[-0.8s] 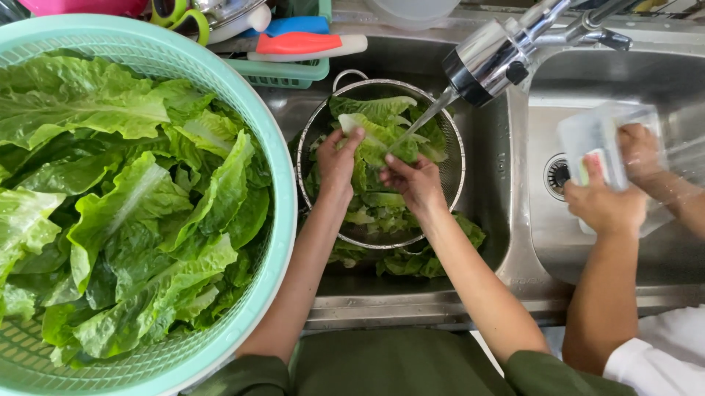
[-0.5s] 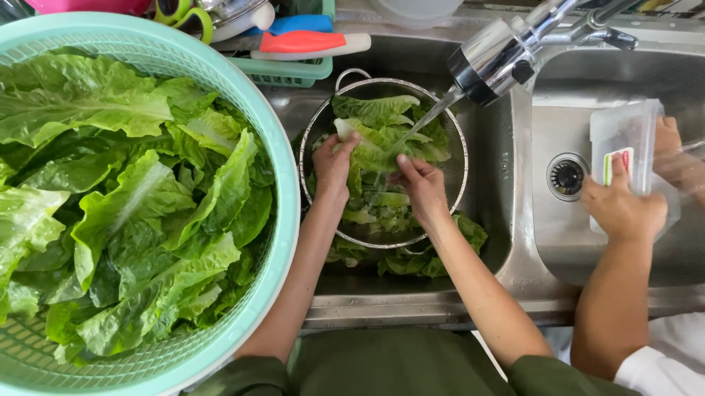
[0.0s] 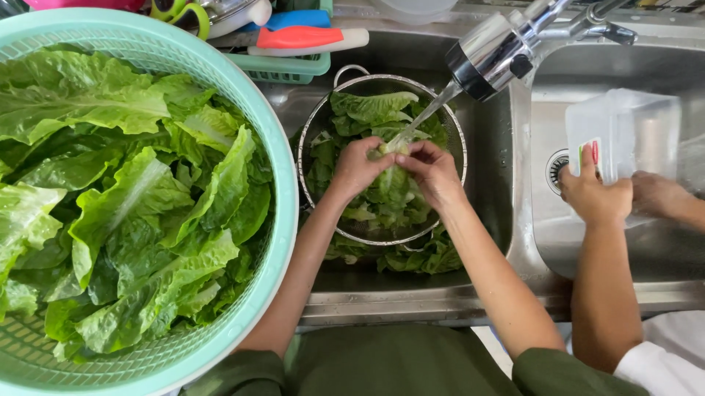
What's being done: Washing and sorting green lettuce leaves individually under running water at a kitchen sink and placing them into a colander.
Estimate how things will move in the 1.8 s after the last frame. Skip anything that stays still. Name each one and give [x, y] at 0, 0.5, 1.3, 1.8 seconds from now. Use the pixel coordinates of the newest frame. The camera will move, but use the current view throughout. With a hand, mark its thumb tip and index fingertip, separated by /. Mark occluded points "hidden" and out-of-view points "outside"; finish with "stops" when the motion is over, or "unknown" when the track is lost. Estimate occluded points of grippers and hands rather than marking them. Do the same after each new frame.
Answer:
green lettuce leaf: [390, 152] [393, 141] [426, 152] [362, 216]
left hand: [395, 159]/[388, 155] [396, 150]/[394, 137] [414, 155]/[416, 140] [328, 197]/[342, 183]
right hand: [403, 157]/[405, 149] [392, 141]/[394, 139] [413, 159]/[407, 155] [374, 165]/[372, 168]

